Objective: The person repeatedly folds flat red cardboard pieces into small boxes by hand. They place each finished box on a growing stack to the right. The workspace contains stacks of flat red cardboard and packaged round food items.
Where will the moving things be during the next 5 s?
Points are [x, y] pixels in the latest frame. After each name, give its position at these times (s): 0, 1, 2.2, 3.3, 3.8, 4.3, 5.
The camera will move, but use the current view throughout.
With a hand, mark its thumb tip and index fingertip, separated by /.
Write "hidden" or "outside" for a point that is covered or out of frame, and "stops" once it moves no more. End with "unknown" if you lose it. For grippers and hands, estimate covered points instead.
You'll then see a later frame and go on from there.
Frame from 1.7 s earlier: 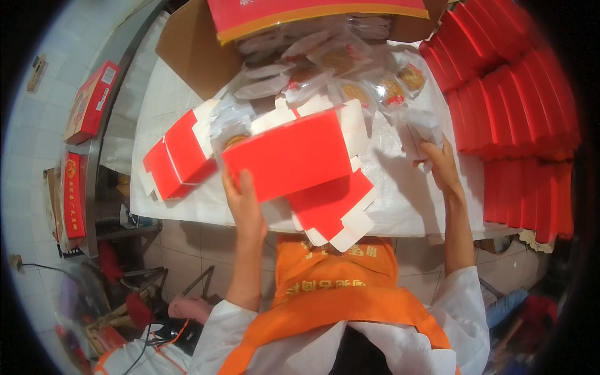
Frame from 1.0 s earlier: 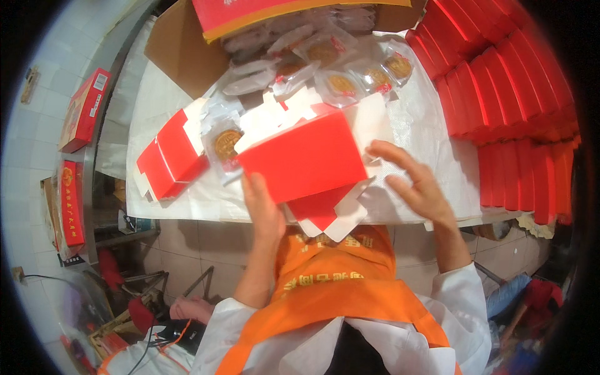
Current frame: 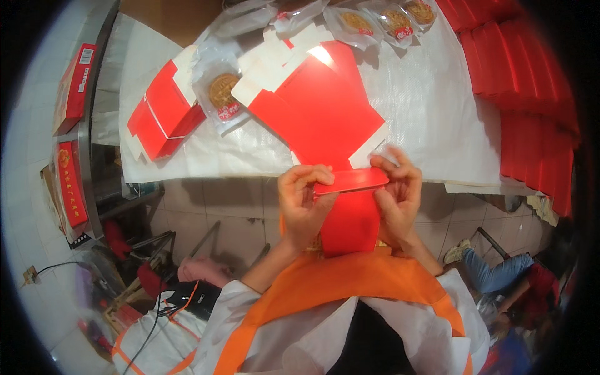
red folding cardboard box: [351, 211] [358, 218] [573, 175] hidden hidden hidden hidden
left hand: [338, 194]/[320, 178] [335, 199]/[334, 194] [324, 139]/[330, 138] unknown
right hand: [374, 190]/[388, 176] [378, 192]/[374, 188] unknown

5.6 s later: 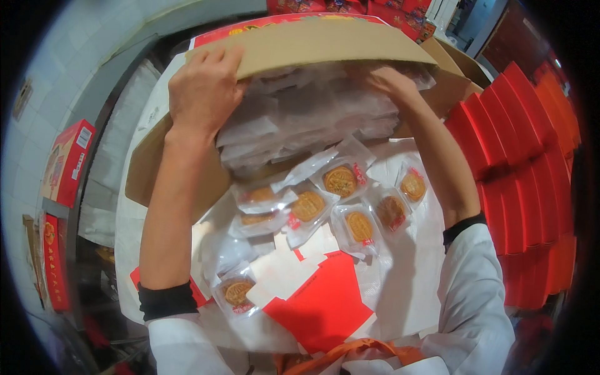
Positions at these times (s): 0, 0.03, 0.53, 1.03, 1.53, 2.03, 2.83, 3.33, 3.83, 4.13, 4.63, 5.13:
red folding cardboard box: [319, 302] [319, 302] [319, 302] [319, 302] [319, 302] [319, 302] [309, 300] [332, 308] [370, 321] [356, 327] [367, 357] outside
large printed cardboard carton: [305, 75] [308, 75] [308, 73] [309, 70] [308, 69] [312, 98] [301, 191] stops
wrapped mooncake: hidden hidden hidden hidden hidden [398, 242] [407, 251] stops
left hand: [238, 76]/[239, 49] [237, 76]/[239, 49] [241, 78]/[239, 51] [245, 82]/[245, 53] [238, 80]/[238, 51] [242, 82]/[235, 46] [301, 322]/[273, 306] [307, 335]/[316, 317] [350, 343]/[349, 328] [369, 354]/[359, 341] outside/[333, 348] [341, 370]/[335, 365]
right hand: [344, 65]/[342, 49] [346, 73]/[344, 55] [357, 135]/[359, 105] [340, 50]/[339, 35] [338, 84]/[337, 72] [409, 208]/[408, 191] [340, 334]/[336, 324] [384, 337]/[372, 330] [393, 347]/[376, 333] [353, 359]/[347, 349] [406, 351]/[419, 331] [378, 359]/[380, 354]

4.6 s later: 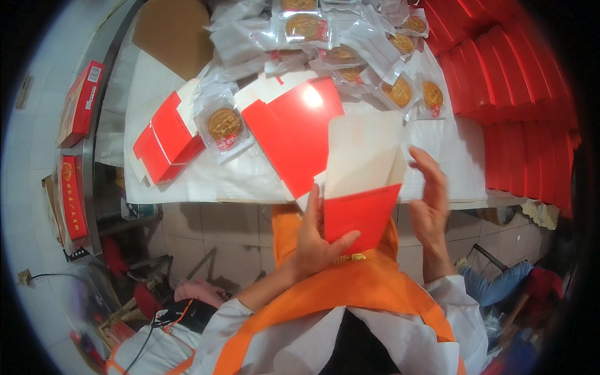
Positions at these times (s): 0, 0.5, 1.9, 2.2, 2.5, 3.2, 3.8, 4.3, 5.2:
red folding cardboard box: [361, 206] [344, 231] [350, 230] [289, 155] [281, 141] [299, 145] [341, 164] [342, 236] [335, 234]
wrapped mooncake: [432, 96] [432, 96] [432, 96] [431, 96] [435, 90] [379, 117] hidden hidden hidden
left hand: [356, 233]/[318, 185] [327, 216]/[318, 203] [343, 230]/[337, 198] [233, 151]/[218, 136] [224, 152]/[225, 142] [243, 158]/[239, 146] [293, 186]/[285, 168] [332, 228]/[328, 201] [323, 220]/[324, 206]
right hand: [406, 190]/[417, 157] [371, 200]/[371, 187] [376, 215]/[360, 205] [421, 120]/[428, 88] [433, 94]/[443, 79] [391, 122]/[378, 100] [375, 177]/[380, 141] [362, 220]/[364, 215] [353, 216]/[353, 194]

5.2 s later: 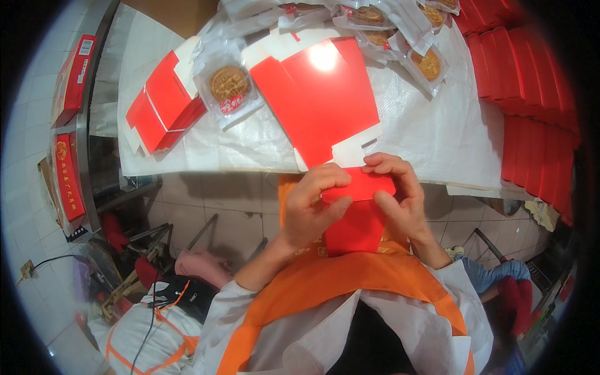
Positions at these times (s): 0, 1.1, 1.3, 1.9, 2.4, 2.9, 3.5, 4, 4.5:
red folding cardboard box: [356, 214] [359, 214] [359, 214] [354, 218] [408, 215] hidden hidden hidden hidden
left hand: [341, 196]/[345, 182] [359, 200]/[356, 175] [350, 191]/[348, 171] [341, 200]/[345, 185] [380, 174]/[390, 167] [359, 149]/[367, 151] [292, 117]/[259, 104] [304, 103]/[270, 88] [297, 103]/[267, 87]
right hand: [375, 194]/[377, 170] [385, 177]/[378, 168] [384, 179]/[376, 174] [380, 195]/[370, 192] [437, 206]/[437, 184] unknown

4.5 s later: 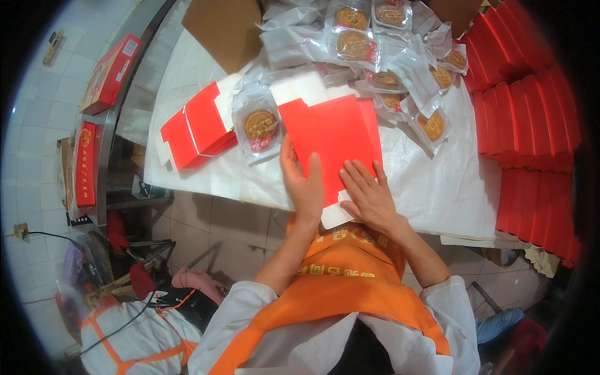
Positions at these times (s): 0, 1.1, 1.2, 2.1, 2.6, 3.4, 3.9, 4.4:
red folding cardboard box: [330, 145] [333, 123] [350, 132] [358, 210] [356, 252] [355, 250] [353, 252] [324, 161]
left hand: [316, 152]/[293, 134] [305, 123]/[318, 118] [323, 124]/[331, 120] [359, 230]/[336, 193] [339, 226]/[338, 211] [341, 219]/[347, 212] [343, 233]/[337, 223] [267, 147]/[270, 134]
right hand: [346, 203]/[343, 172] [389, 164]/[372, 155] [388, 159]/[363, 149] [405, 247]/[408, 206] [376, 225]/[378, 219] [380, 214]/[376, 213] [376, 224]/[368, 223] [419, 134]/[431, 106]

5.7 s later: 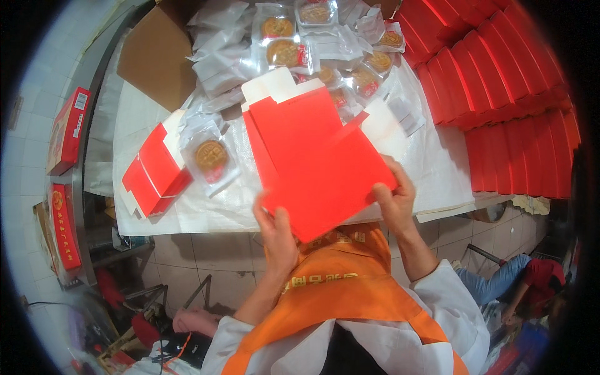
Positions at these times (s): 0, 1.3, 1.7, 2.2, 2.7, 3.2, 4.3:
red folding cardboard box: [330, 183] [320, 254] [317, 252] [319, 263] [424, 203] [569, 141] [568, 129]
red folding cardboard box: [298, 127] [298, 127] [298, 127] [298, 127] [298, 127] [298, 127] [361, 150]
left hand: [280, 207]/[268, 189] [306, 243]/[299, 230] [299, 237]/[299, 227] [292, 247]/[297, 242] [296, 200]/[307, 196] [286, 195]/[294, 191] [347, 159]/[334, 142]
right hand: [371, 184]/[370, 159] [332, 236]/[333, 220] [332, 226]/[326, 222] [329, 248]/[323, 241] [488, 211]/[496, 192] unknown

